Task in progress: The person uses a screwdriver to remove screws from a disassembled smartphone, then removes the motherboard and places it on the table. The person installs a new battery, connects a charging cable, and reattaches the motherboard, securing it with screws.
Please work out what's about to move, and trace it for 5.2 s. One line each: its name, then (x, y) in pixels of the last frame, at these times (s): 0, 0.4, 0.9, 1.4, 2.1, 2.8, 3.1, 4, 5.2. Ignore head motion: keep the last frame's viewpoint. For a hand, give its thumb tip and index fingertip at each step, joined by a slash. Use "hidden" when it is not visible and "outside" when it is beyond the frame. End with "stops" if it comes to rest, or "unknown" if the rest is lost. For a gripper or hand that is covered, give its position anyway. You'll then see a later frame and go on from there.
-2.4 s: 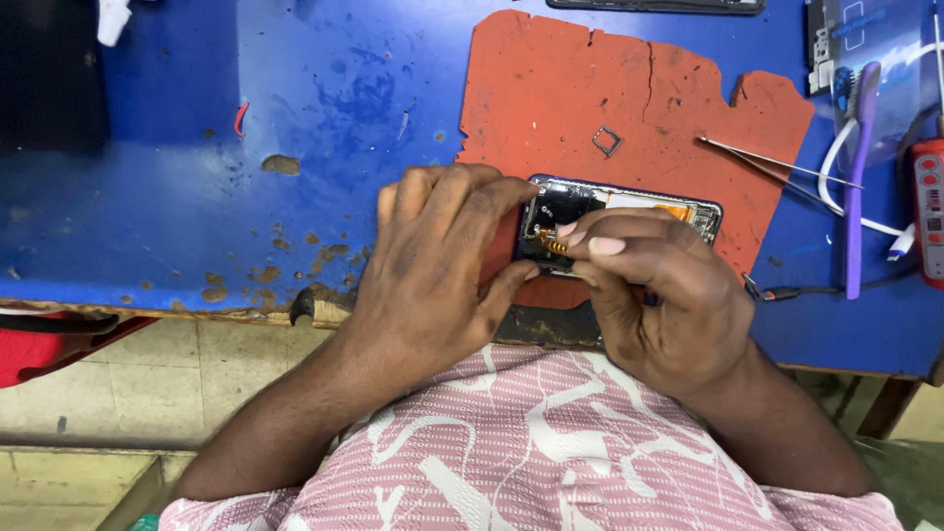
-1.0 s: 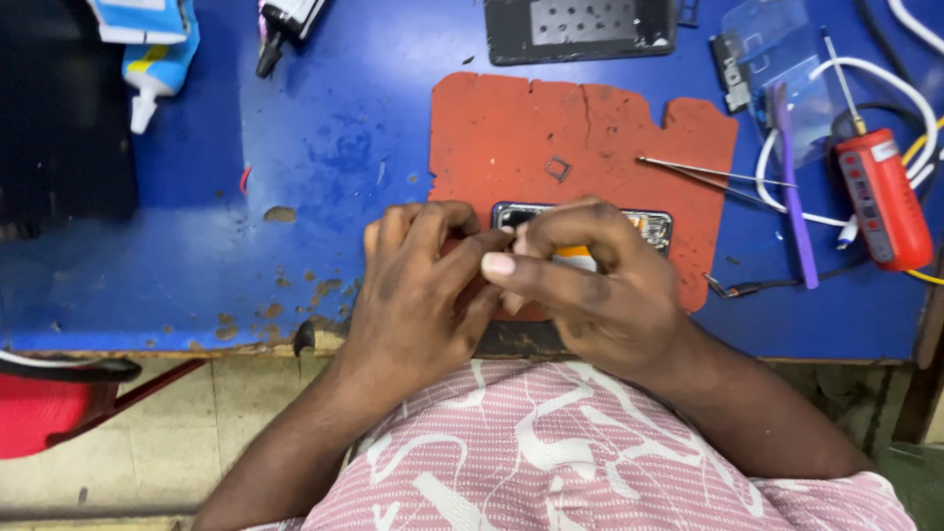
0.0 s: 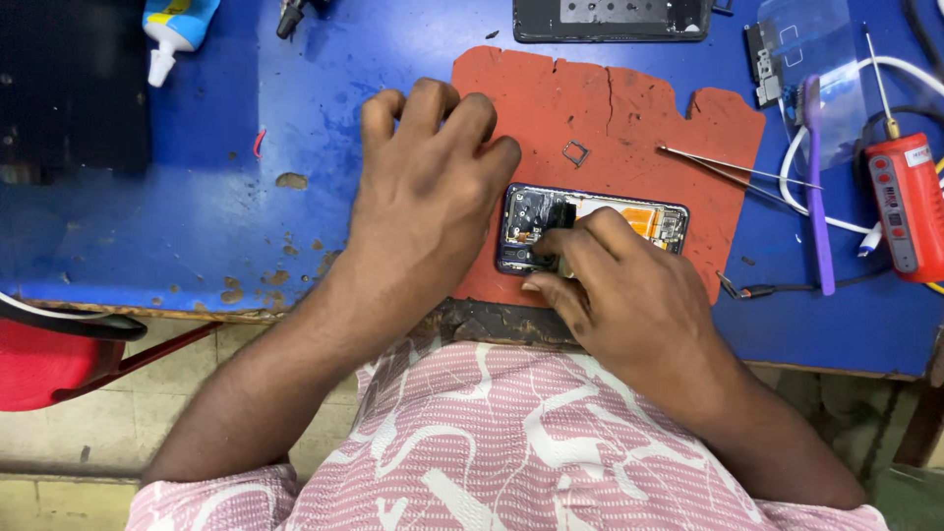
gold screwdriver: hidden hidden (581, 281) (786, 242) (823, 191) (853, 238) stops
black and silver motherboard plate: (537, 220) (537, 220) (537, 220) (555, 219) (447, 142) (437, 149) (444, 135) (448, 145) (438, 122)
small black speaker module: (671, 227) (671, 227) (671, 227) (673, 235) (722, 206) (733, 217) stops
phone battery with green sticker: hidden hidden hidden hidden hidden outside outside hidden (615, 245)
left hand: (485, 177)/(494, 164) (466, 149)/(477, 130) (473, 217)/(479, 193) (565, 259)/(535, 215) (421, 135)/(411, 143) (428, 148)/(407, 83) (431, 151)/(412, 79) (438, 168)/(432, 113) (563, 177)/(567, 178)
right hand: (527, 287)/(546, 251) (521, 284)/(546, 248) (535, 295)/(553, 272) (695, 234)/(732, 222) (732, 187)/(768, 161) outside outside unknown

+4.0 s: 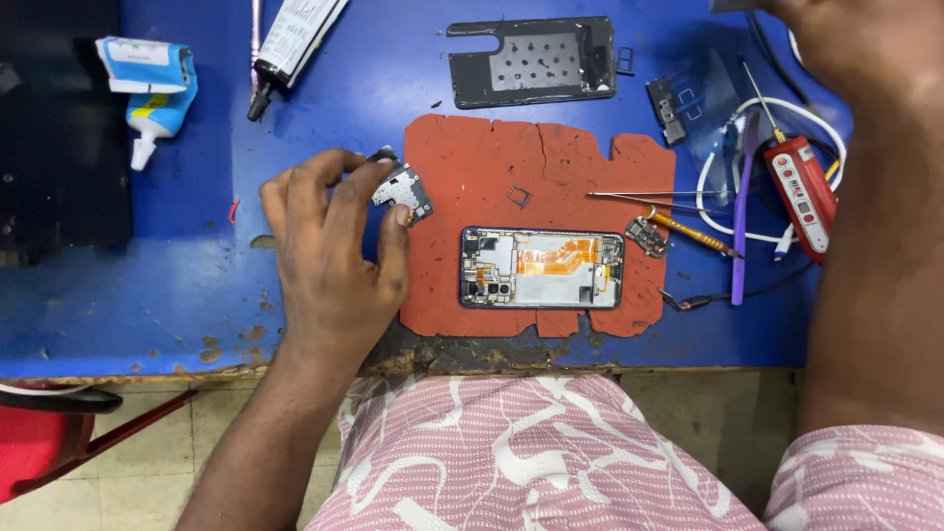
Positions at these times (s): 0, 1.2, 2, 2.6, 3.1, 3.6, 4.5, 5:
black and silver motherboard plate: (400, 189) (389, 171) stops
phone battery with green sticker: hidden (557, 262) (570, 282) (554, 221) (544, 257) stops
left hand: (396, 210)/(385, 165) (497, 206)/(503, 207) (536, 291)/(517, 287) (549, 263)/(524, 252) (503, 235)/(490, 244) (497, 226)/(488, 234) stops

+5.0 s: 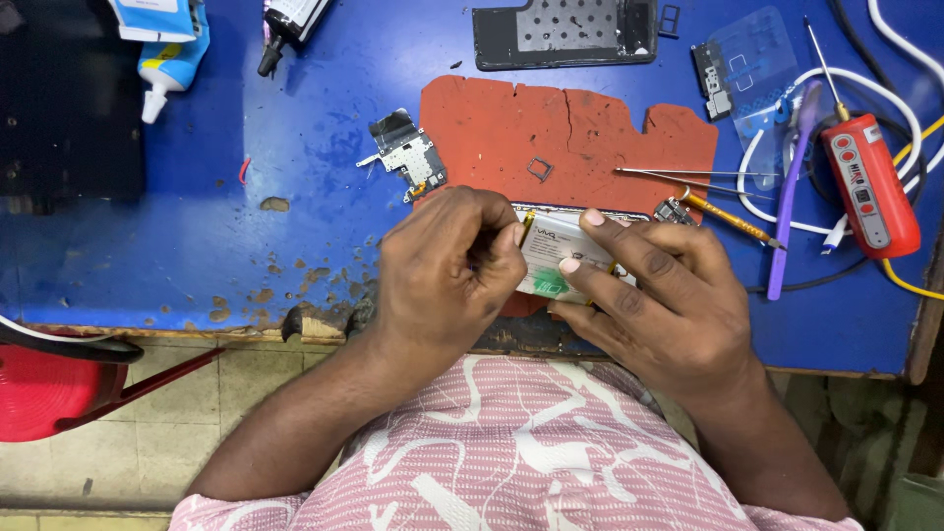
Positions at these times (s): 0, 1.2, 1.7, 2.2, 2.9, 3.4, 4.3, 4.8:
phone battery with green sticker: (565, 258) (572, 254) (574, 258) (573, 258) (571, 254) (573, 249) (573, 249) (584, 241)
left hand: (514, 228)/(499, 232) (512, 292)/(515, 224) (509, 298)/(518, 234) (502, 298)/(528, 242) (507, 291)/(523, 230) (506, 287)/(526, 229) (539, 296)/(554, 242) (597, 300)/(622, 235)
right hand: (552, 311)/(573, 268) (583, 311)/(576, 248) (585, 319)/(574, 253) (584, 319)/(571, 254) (588, 308)/(593, 278) (628, 301)/(623, 278) (627, 275)/(620, 237) (917, 236)/(925, 225)

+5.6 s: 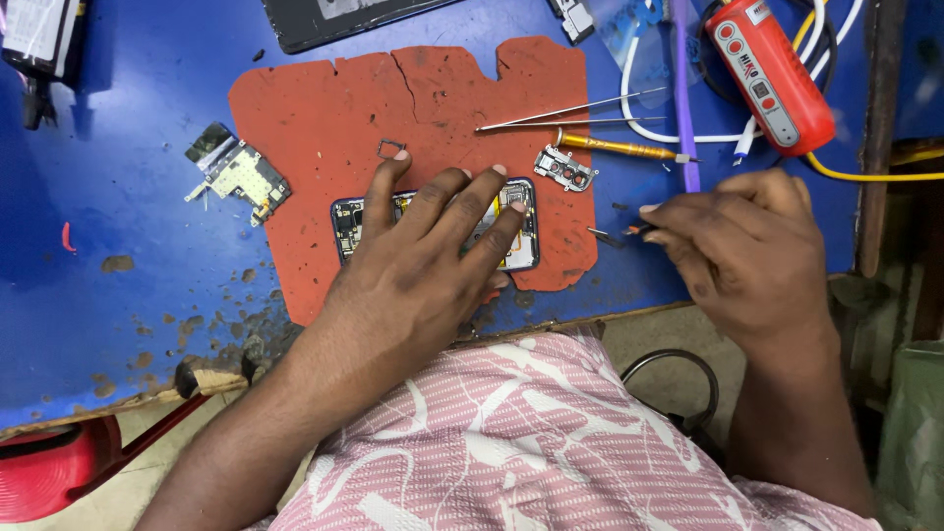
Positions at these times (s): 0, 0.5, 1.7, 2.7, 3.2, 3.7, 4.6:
opened smartphone: (434, 232) (434, 232) (424, 256) (443, 235) (610, 101) (551, 163) (484, 153)
phone battery with green sticker: (475, 224) (475, 224) (446, 249) hidden hidden hidden hidden
white charging cable: hidden hidden hidden outside (106, 366) (96, 349) (80, 432)
thin black cable: (639, 230) (636, 227) (710, 231) stops
left hand: (501, 282)/(512, 208) (501, 289)/(512, 209) outside (22, 421)/outside (162, 398)/(143, 388) (323, 322)/(331, 319) (272, 396)/(277, 379)
right hand: (647, 236)/(652, 210) (643, 231)/(652, 206) (486, 288)/(444, 228) (485, 259)/(422, 220) (633, 132)/(629, 116) (565, 165)/(558, 131) (507, 183)/(487, 131)

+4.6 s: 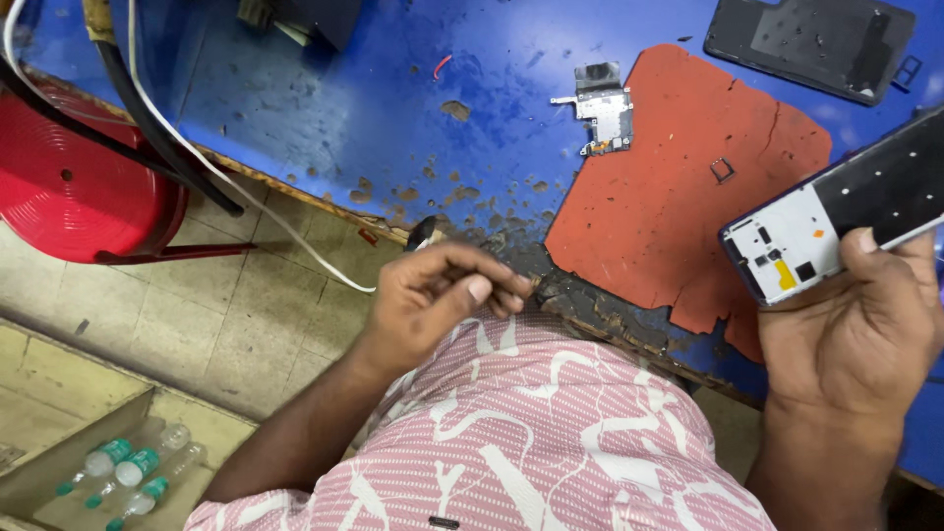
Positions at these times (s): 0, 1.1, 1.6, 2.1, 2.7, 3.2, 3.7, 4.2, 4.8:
opened smartphone: (841, 207) (832, 249) (836, 250) (890, 224) (838, 230) (822, 235) (847, 250) (868, 256) (819, 344)
white charging cable: (243, 195) (224, 153) (317, 205) (401, 184) (389, 217) (404, 215) (397, 229) (395, 233) (351, 234)
left hand: (485, 282)/(503, 270) (281, 220)/(288, 211) (467, 324)/(485, 334) (635, 266)/(649, 240) (638, 279)/(627, 256) (665, 270)/(635, 256) (659, 262)/(625, 262) (663, 309)/(656, 279) (748, 328)/(863, 310)
right hand: (852, 241)/(870, 193) (867, 272)/(860, 257) (858, 271)/(852, 227) (859, 260)/(891, 202) (827, 261)/(838, 222) (813, 262)/(813, 231) (810, 274)/(831, 221) (812, 281)/(869, 231) (793, 350)/(798, 313)

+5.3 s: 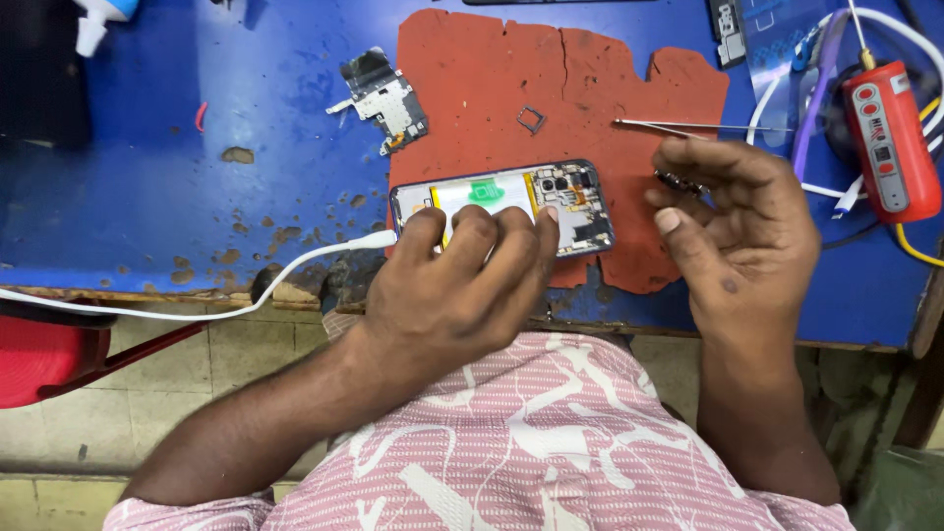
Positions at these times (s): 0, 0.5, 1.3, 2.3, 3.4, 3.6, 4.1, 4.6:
opened smartphone: (501, 217) (505, 220) (511, 225) (507, 227) (513, 207) (515, 204) (513, 202) (495, 202)
small black speaker module: (681, 181) (681, 181) (681, 181) (681, 181) (681, 181) (705, 173) (695, 170) (683, 169)
phone battery with green sticker: (484, 209) (484, 216) (496, 223) (495, 223) (504, 211) (508, 207) (505, 206) (480, 204)
left hand: (517, 257)/(541, 211) (486, 284)/(533, 221) (497, 299)/(534, 250) (511, 293)/(540, 239) (492, 275)/(528, 231) (490, 272)/(527, 230) (487, 267)/(525, 217) (347, 191)/(375, 158)
right hand: (660, 207)/(693, 156) (669, 222)/(688, 191) (581, 284)/(566, 252) (600, 291)/(588, 262) (635, 264)/(627, 250) (701, 218)/(718, 204) (701, 193)/(719, 175) (761, 50)/(752, 27)

